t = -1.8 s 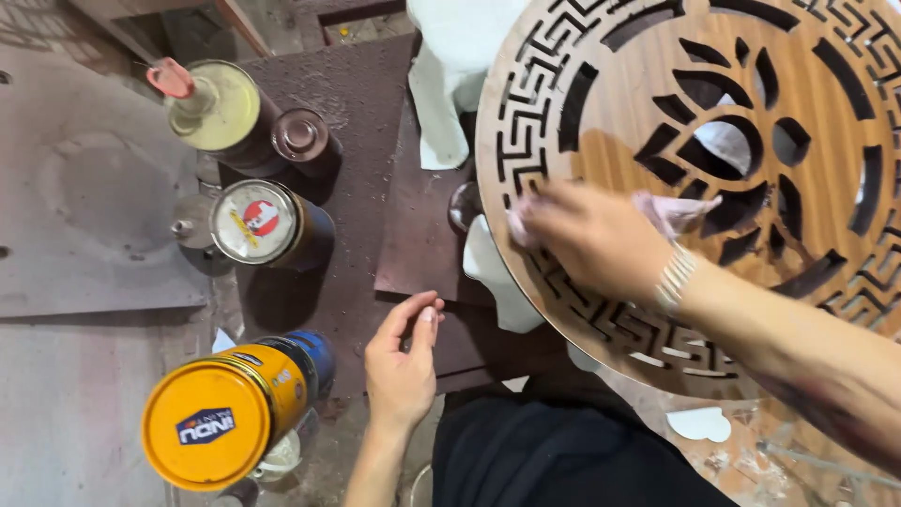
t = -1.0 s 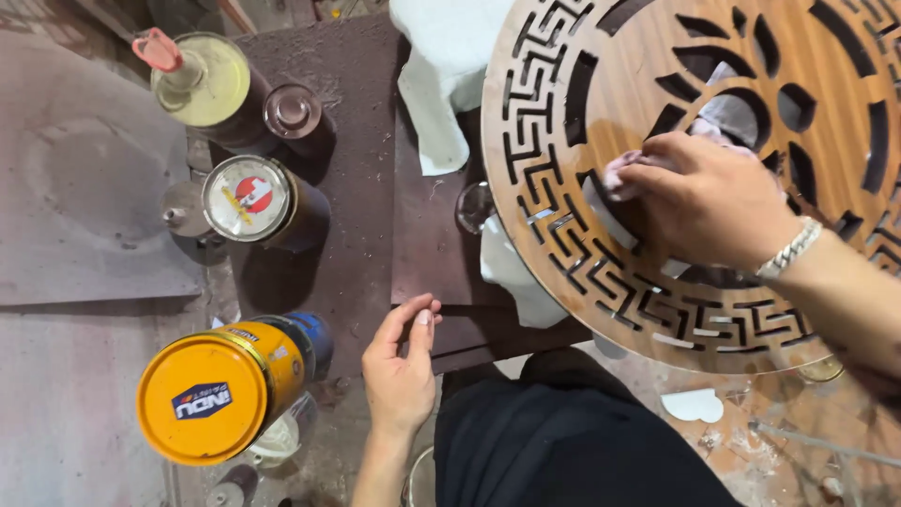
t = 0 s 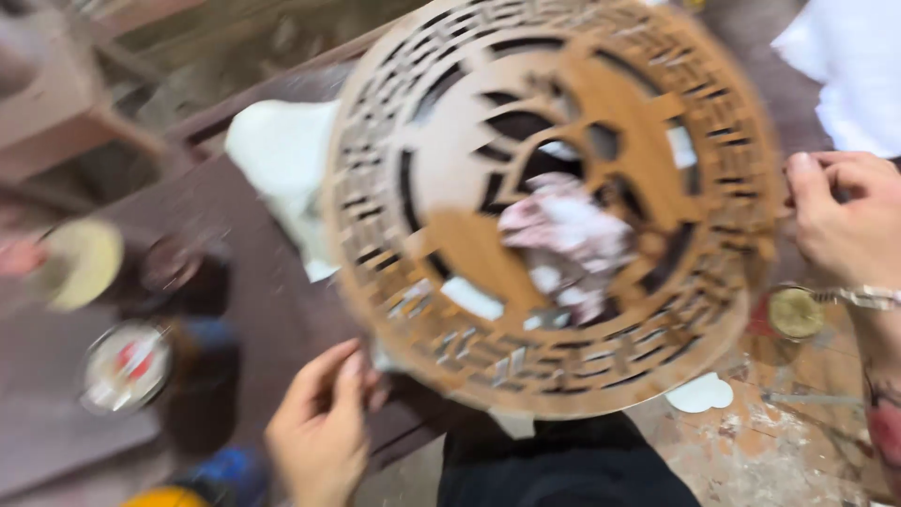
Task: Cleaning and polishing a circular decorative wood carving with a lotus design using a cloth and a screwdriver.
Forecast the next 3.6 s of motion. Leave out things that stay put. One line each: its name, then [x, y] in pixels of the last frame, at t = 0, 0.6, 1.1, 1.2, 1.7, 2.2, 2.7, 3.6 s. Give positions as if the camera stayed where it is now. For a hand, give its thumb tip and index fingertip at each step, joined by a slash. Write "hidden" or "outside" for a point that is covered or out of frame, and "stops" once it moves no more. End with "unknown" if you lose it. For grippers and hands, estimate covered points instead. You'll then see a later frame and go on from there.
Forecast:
dark-handled screwdriver: hidden [840, 168] [826, 147] [850, 140] [559, 245] [517, 230] [510, 236] [506, 214]
left hand: [352, 369]/[354, 351] [564, 306]/[590, 324] [572, 334]/[595, 345] [555, 355]/[576, 360] outside outside [339, 467]/[369, 462] [355, 414]/[376, 410]
right hand: [800, 161]/[800, 198] [868, 153]/[865, 149] [845, 176]/[831, 181] [879, 166]/[855, 155] [631, 240]/[584, 200] [578, 217]/[534, 191] [567, 223]/[525, 199] [557, 203]/[519, 175]

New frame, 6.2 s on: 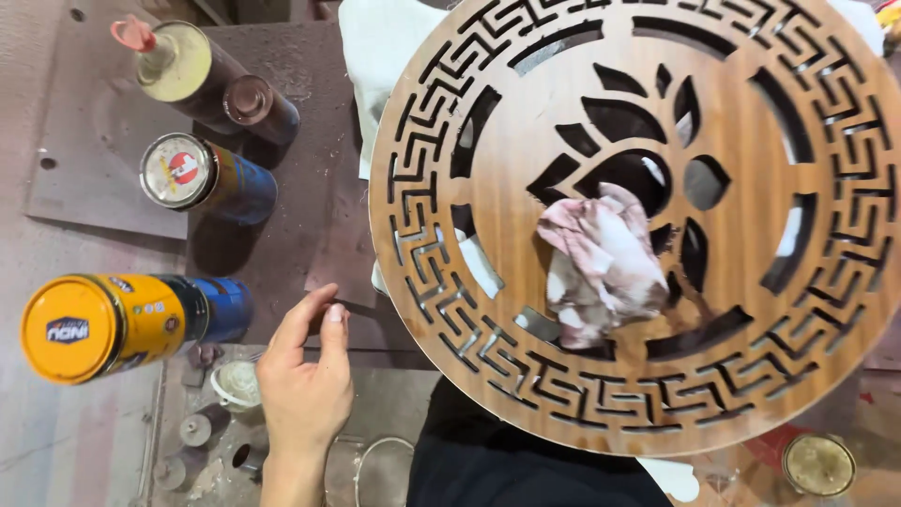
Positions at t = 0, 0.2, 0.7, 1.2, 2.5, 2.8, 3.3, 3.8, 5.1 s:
stained pinkish-white cloth: [601, 265] [601, 265] [506, 199] [546, 98] [510, 214] [477, 246] [504, 270] [503, 275] [480, 222]
left hand: [339, 318]/[333, 293] [343, 334]/[342, 313] [298, 326]/[303, 308] [283, 317]/[287, 299] [539, 242]/[500, 180] [496, 262]/[490, 225] [539, 250]/[549, 225] [529, 258]/[549, 233] [510, 206]/[524, 162]
right hand: [780, 268]/[769, 181] [629, 329]/[614, 258] [504, 217]/[473, 189] [539, 117]/[517, 82] [721, 277]/[715, 235] [719, 250]/[709, 215] [719, 241]/[722, 198] [713, 243]/[714, 202] [700, 244]/[707, 208]

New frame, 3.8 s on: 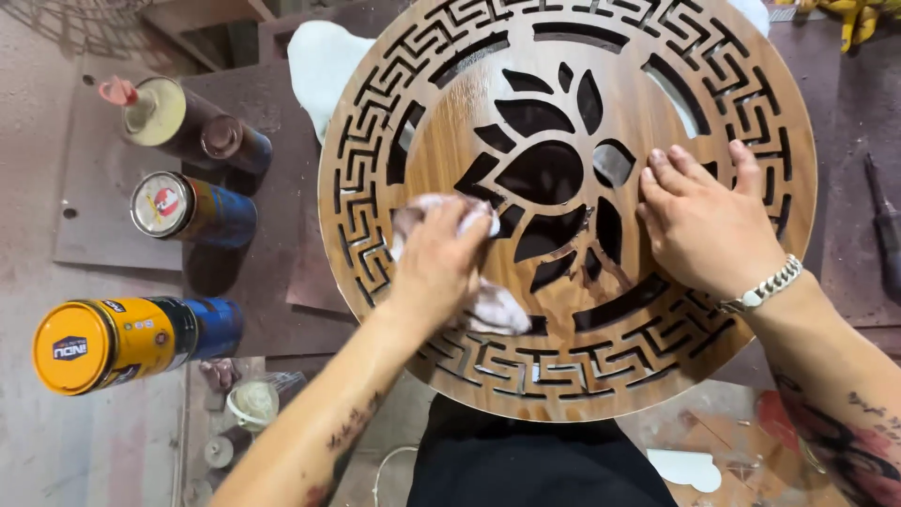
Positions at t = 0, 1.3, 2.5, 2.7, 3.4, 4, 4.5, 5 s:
stained pinkish-white cloth: [453, 258] [431, 213] [456, 246] [423, 206] [452, 259] [429, 172] [350, 280] [348, 261]
left hand: [477, 241]/[490, 215] [457, 195]/[460, 153] [490, 240]/[503, 210] [449, 188]/[459, 159] [486, 212]/[486, 263] [435, 119]/[429, 110] [383, 285]/[384, 259] [368, 262]/[366, 239]
right hand: [647, 210]/[646, 171] [638, 213]/[645, 178] [635, 218]/[644, 183] [628, 214]/[636, 180] [631, 216]/[639, 180] [630, 220]/[641, 187] [628, 232]/[649, 194] [616, 232]/[642, 185]

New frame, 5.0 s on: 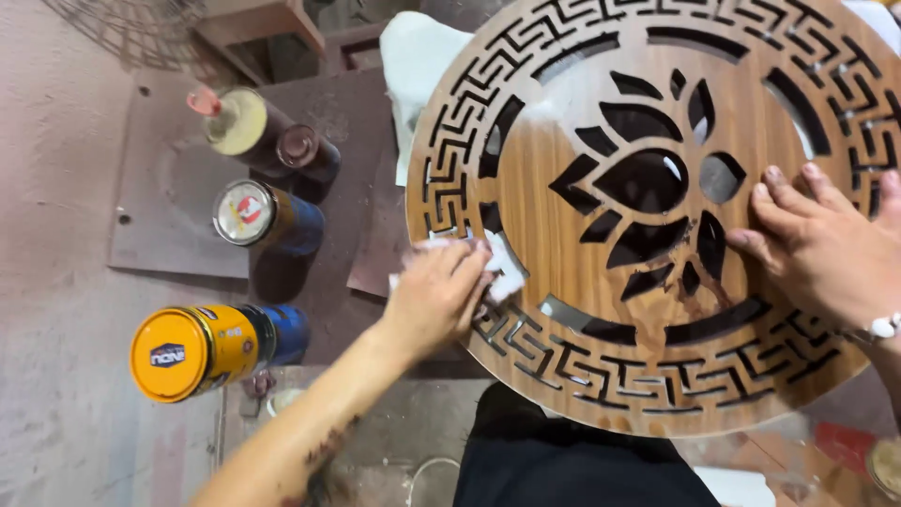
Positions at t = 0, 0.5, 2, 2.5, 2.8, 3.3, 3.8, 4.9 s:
stained pinkish-white cloth: [467, 270] [451, 135] [475, 277] [456, 203] [467, 246] [444, 204] [460, 245] [438, 182]
left hand: [485, 271]/[483, 247] [456, 129]/[460, 118] [492, 285]/[496, 274] [455, 201]/[462, 189] [478, 233]/[483, 231] [442, 195]/[449, 190] [457, 247]/[466, 232] [439, 176]/[434, 166]
right hand: [731, 242]/[755, 193] [742, 243]/[765, 197] [755, 241]/[774, 188] [752, 240]/[770, 196] [750, 239]/[771, 190] [756, 240]/[774, 193] [752, 231]/[773, 188] [744, 233]/[767, 188]

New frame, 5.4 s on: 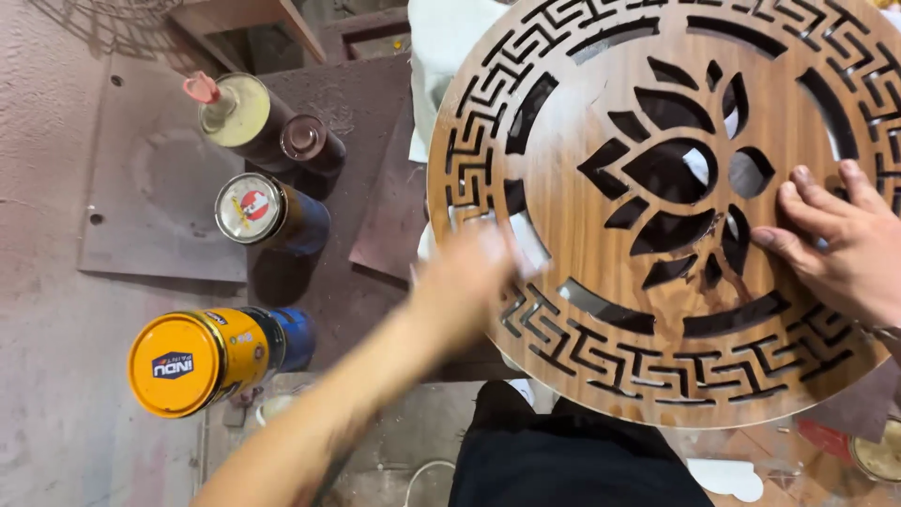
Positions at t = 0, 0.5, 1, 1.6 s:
stained pinkish-white cloth: [493, 249] [508, 259] [458, 157] [485, 221]
left hand: [509, 260]/[507, 265] [547, 260]/[539, 253] [456, 150]/[460, 144] [491, 223]/[501, 205]

